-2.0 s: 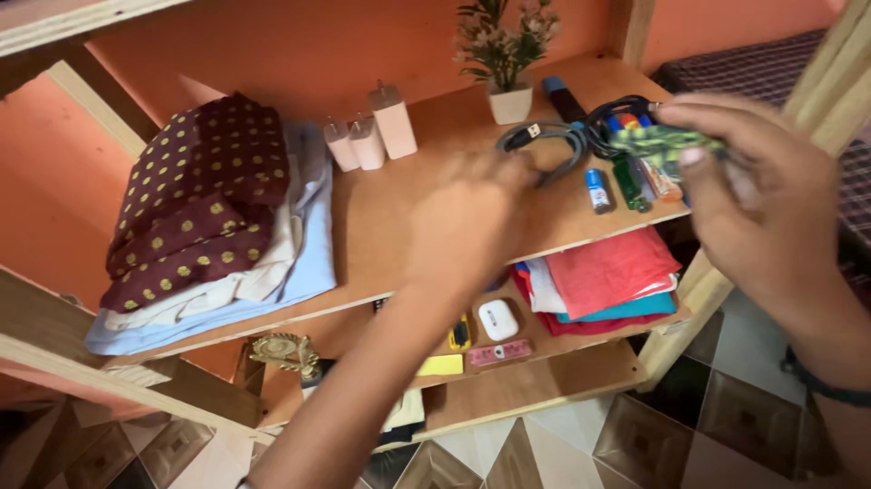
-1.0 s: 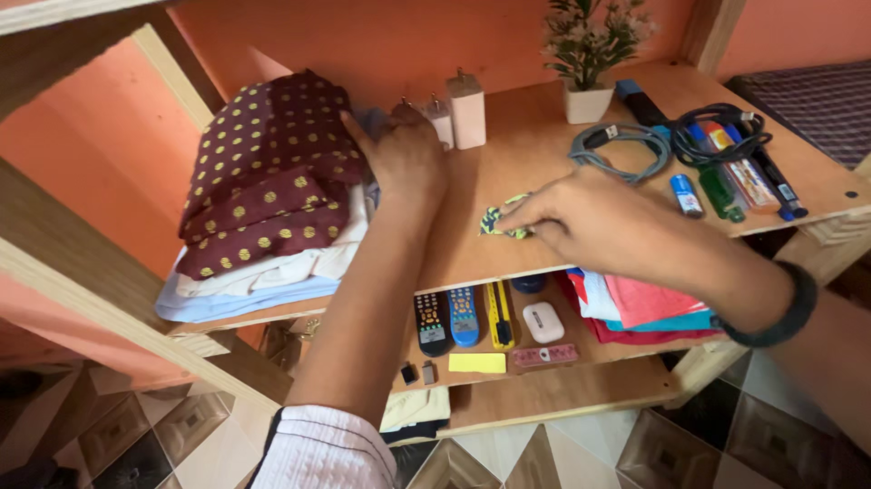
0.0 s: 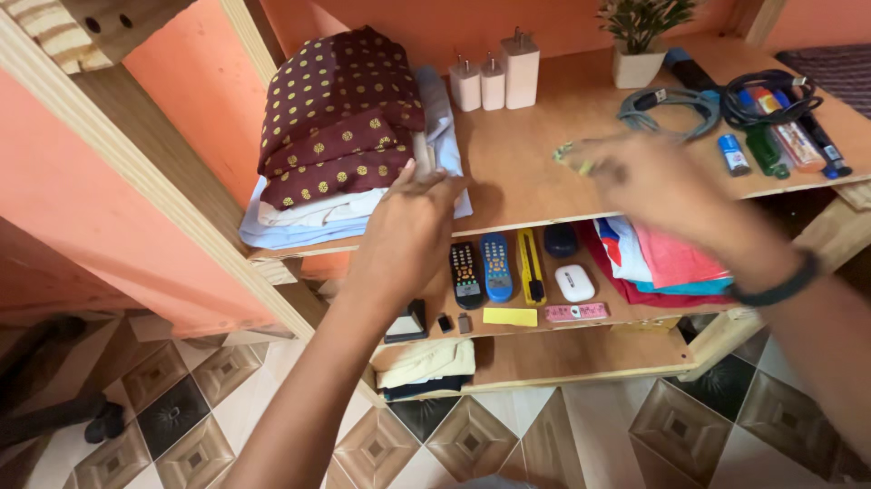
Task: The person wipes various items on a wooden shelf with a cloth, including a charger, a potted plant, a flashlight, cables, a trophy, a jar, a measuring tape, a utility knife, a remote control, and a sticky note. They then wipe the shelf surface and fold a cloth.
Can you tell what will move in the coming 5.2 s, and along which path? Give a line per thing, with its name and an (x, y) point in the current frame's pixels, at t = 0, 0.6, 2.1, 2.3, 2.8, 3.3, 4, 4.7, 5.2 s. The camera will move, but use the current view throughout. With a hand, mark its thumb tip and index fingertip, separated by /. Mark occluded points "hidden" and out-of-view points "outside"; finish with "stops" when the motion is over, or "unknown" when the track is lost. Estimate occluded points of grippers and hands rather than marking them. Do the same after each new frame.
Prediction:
green and black patterned cloth: (577, 158) (531, 234) (553, 337) (640, 252) (582, 295) (723, 344) (776, 301) (740, 302) (600, 317)
gold trophy with black base: (406, 321) (406, 321) (519, 250) (563, 300) (593, 333) (627, 369) (610, 77) (588, 71) (588, 71)
left hand: (438, 206)/(461, 179) (376, 320)/(362, 307) (519, 274)/(549, 282) (553, 307)/(555, 319) (592, 355)/(572, 347) (616, 391)/(581, 389) (593, 106)/(579, 123) (573, 63)/(545, 55) (404, 267)/(400, 268)
right hand: (602, 181)/(561, 161) (586, 231)/(531, 230) (622, 346)/(576, 324) (666, 295)/(647, 277) (638, 322)/(626, 302) (751, 332)/(712, 309) (828, 312)/(818, 284) (784, 311)/(765, 283) (627, 314)/(607, 302)

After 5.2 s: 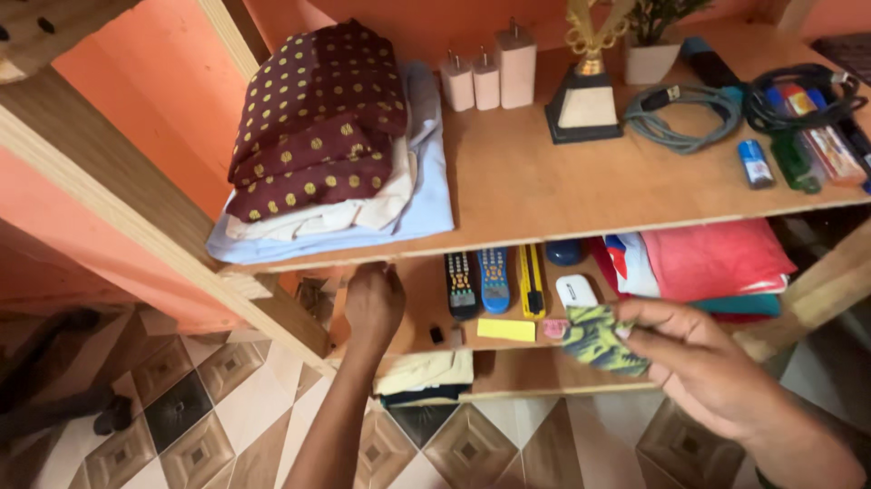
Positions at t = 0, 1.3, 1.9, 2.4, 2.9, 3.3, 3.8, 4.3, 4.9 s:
green and black patterned cloth: (603, 340) (581, 360) (514, 476) (615, 385) (601, 412) (690, 434) (595, 456) (541, 468) (558, 451)
clear jar with purple lid: hidden (424, 398) (524, 408) (563, 441) (636, 421) (614, 456) (552, 441) (457, 364) hidden
left hand: (399, 272)/(395, 273) (422, 405)/(406, 359) (464, 414)/(529, 386) outside/(539, 387) outside/(538, 375) outside/(555, 414) outside/(535, 412) (495, 405)/(420, 367) (481, 233)/(466, 219)
right hand: (634, 338)/(612, 322) (604, 363)/(586, 343) (560, 486)/(518, 466) (649, 476)/(627, 388) outside/(573, 448) (724, 480)/(705, 428) (618, 484)/(581, 387) (548, 484)/(533, 454) (560, 454)/(553, 433)

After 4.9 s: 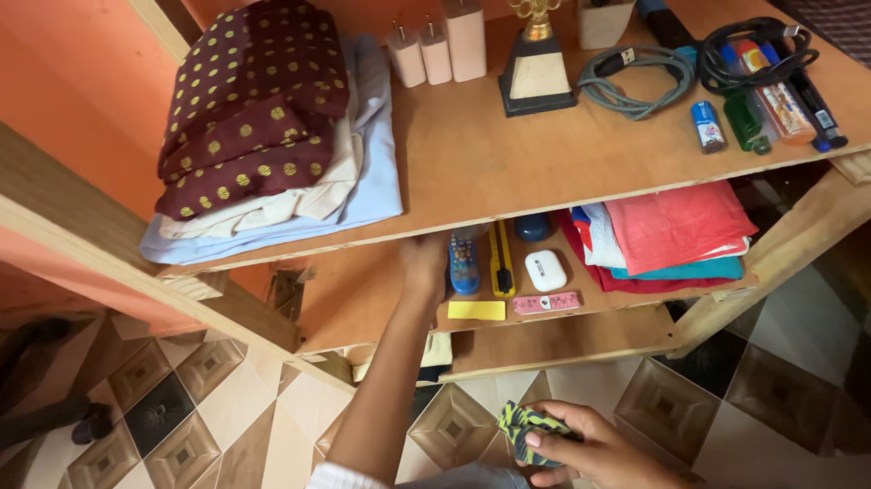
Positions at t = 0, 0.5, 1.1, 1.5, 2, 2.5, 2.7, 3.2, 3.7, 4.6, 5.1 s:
green and black patterned cloth: (533, 433) (534, 411) (614, 285) (587, 322) (544, 378) (526, 450) (508, 454) (519, 433) (653, 353) (628, 289) (619, 264)
white earbud case: (546, 270) (546, 270) (546, 270) (534, 258) (492, 353) (460, 364) (477, 360) (498, 343) (525, 322) (433, 141) (433, 141)
left hand: (447, 220)/(432, 206) (475, 191)/(460, 182) (450, 213)/(437, 206) (440, 299)/(417, 265) (451, 337)/(485, 313) (412, 349)/(460, 320) (438, 351)/(480, 320) (484, 380)/(515, 356) (508, 363)/(495, 303) (536, 236)/(531, 215) (573, 224)/(552, 198)
right hand: (535, 436)/(529, 415) (531, 420)/(516, 404) (594, 291)/(587, 263) (527, 269)/(548, 257) (518, 383)/(511, 334) (529, 437)/(479, 392) (516, 439)/(467, 397) (514, 427)/(509, 360) (674, 340)/(638, 322) (649, 276)/(623, 266) (638, 258)/(610, 245)

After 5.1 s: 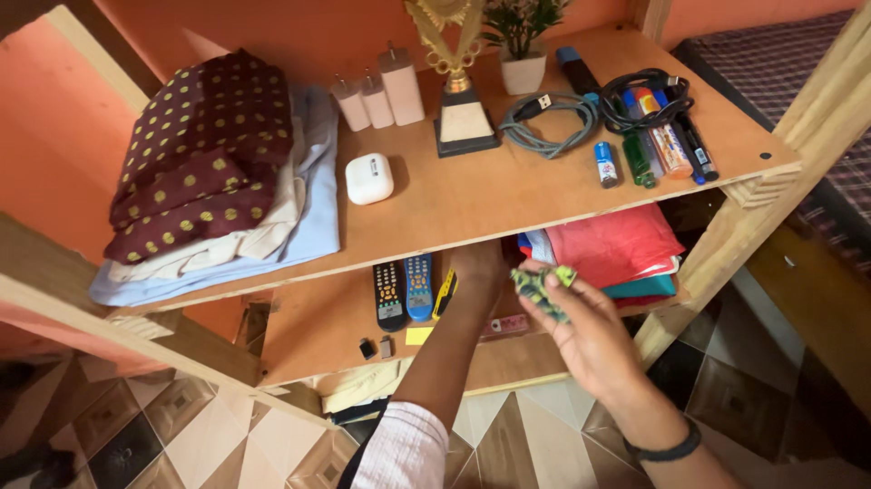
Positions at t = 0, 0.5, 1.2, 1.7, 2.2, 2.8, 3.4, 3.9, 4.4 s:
green and black patterned cloth: (543, 288) (466, 388) (486, 399) (541, 367) (556, 346) (555, 317) (504, 354) (599, 336) (571, 326)
dark blue rounded case: hidden hidden (471, 403) (470, 423) (423, 160) (409, 172) stops
pink patterned rectangular case: (504, 326) (504, 326) (504, 326) (504, 326) (504, 326) (504, 333) (537, 372) (513, 167) (482, 184)
yellow utility knife: (445, 292) (445, 292) (445, 292) (445, 292) (445, 292) (445, 292) (445, 292) (447, 283) (450, 273)
left hand: (516, 251)/(497, 226) (470, 371)/(498, 339) (431, 405)/(462, 375) (518, 464)/(452, 365) (442, 177)/(399, 131) (499, 350)/(495, 318) (531, 358)/(545, 346) (493, 188)/(511, 159) (461, 293)/(457, 275)
right hand: (558, 282)/(535, 271) (493, 384)/(473, 336) (476, 427)/(483, 360) (529, 369)/(514, 353) (567, 334)/(541, 339) (562, 319)/(548, 302) (561, 367)/(531, 345) (613, 353)/(602, 315) (575, 334)/(560, 305)

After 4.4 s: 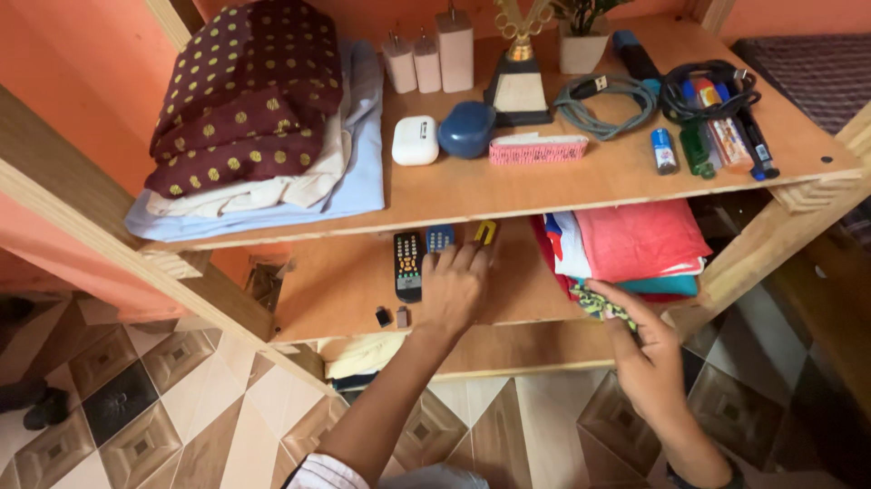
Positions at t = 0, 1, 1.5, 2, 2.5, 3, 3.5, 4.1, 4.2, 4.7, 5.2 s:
green and black patterned cloth: (603, 306) (536, 316) (606, 306) (506, 360) (532, 397) (584, 346) (654, 280) (627, 208) (651, 210) (614, 314) (508, 321)
yellow utility knife: (482, 244) (546, 340) (513, 347) (501, 326) (487, 318) (512, 338) (523, 217) (518, 178) stops
blue remote control: (440, 244) (440, 244) (440, 244) (440, 244) (440, 244) (440, 244) (440, 244) (440, 244) (440, 244) (467, 245) (524, 322)
left hand: (491, 265)/(490, 247) (513, 347)/(540, 347) (527, 375)/(527, 330) (487, 343)/(497, 309) (473, 332)/(488, 298) (495, 342)/(525, 325) (473, 283)/(478, 240) (434, 297)/(434, 283) (444, 285)/(445, 278) (460, 266)/(458, 237) (491, 325)/(513, 311)
right hand: (607, 314)/(595, 284) (567, 336)/(542, 319) (612, 310)/(611, 283) (545, 387)/(511, 360) (563, 416)/(536, 400) (539, 446)/(554, 408) (589, 276)/(605, 209) (590, 195)/(601, 136) (605, 193)/(630, 142) (597, 282)/(586, 268) (529, 338)/(511, 296)

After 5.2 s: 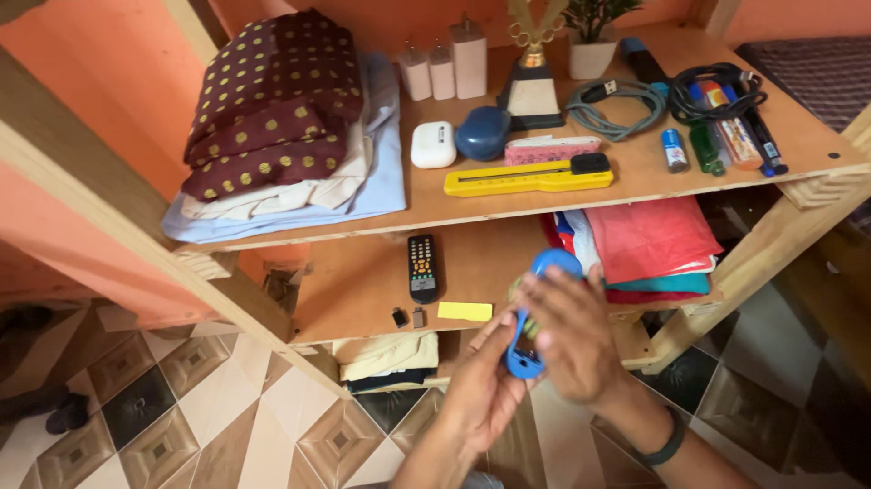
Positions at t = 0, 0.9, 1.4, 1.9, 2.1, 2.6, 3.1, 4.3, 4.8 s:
green and black patterned cloth: (525, 312) (485, 314) (532, 377) (508, 289) (498, 251) (471, 151) (550, 278) (446, 345) (454, 384)
blue remote control: (542, 312) (498, 347) (460, 333) (402, 109) (414, 118) stops
black remote control: (422, 268) (422, 268) (422, 268) (422, 268) (422, 268) (427, 246) (437, 289) (447, 343) (445, 332)
left hand: (507, 318)/(528, 305) (466, 332)/(487, 304) (425, 314)/(454, 285) (389, 291)/(394, 266) (413, 280)/(408, 265) (442, 247)/(420, 226) (429, 288)/(454, 266) (428, 322)/(471, 306) (435, 310)/(460, 309)
right hand: (546, 329)/(527, 288) (513, 362)/(487, 329) (489, 406)/(486, 349) (428, 169)/(411, 120) (426, 160)/(411, 119) (445, 159)/(440, 114) (564, 276)/(544, 248) (489, 391)/(459, 354) (493, 445)/(458, 403)

